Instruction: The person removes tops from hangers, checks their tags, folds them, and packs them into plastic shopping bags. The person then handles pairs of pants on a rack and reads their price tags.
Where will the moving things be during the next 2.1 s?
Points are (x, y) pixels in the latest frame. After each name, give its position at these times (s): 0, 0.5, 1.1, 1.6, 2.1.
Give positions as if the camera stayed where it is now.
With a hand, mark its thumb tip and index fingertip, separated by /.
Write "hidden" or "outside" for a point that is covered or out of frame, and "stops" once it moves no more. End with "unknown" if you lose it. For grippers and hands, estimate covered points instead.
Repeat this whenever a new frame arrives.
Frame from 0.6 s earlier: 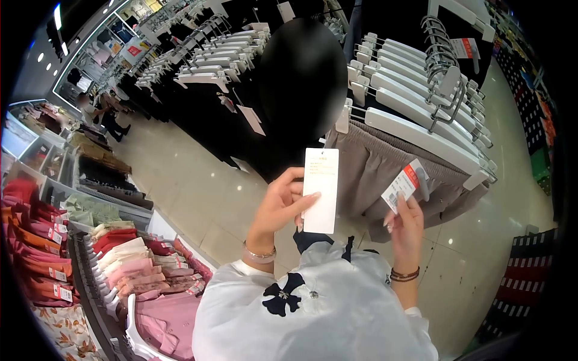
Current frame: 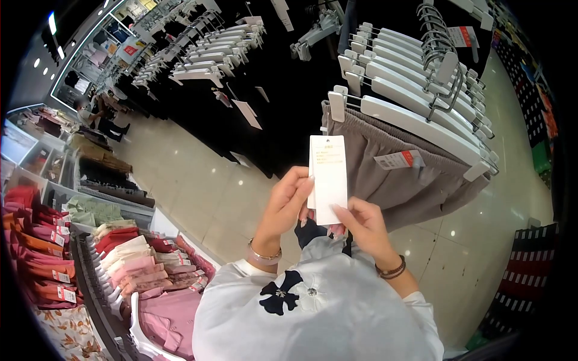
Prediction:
bunch of long white hang tags: (329, 179) (325, 168) (334, 180) (343, 169) (350, 174)
left hand: (310, 181)/(318, 179) (309, 173)/(317, 176) (318, 199)/(318, 188) (329, 196)/(331, 190) (337, 210)/(343, 207)
right hand: (337, 210)/(333, 219) (382, 188)/(383, 212) (332, 219)/(330, 215) (335, 208)/(350, 168) (356, 184)/(335, 185)

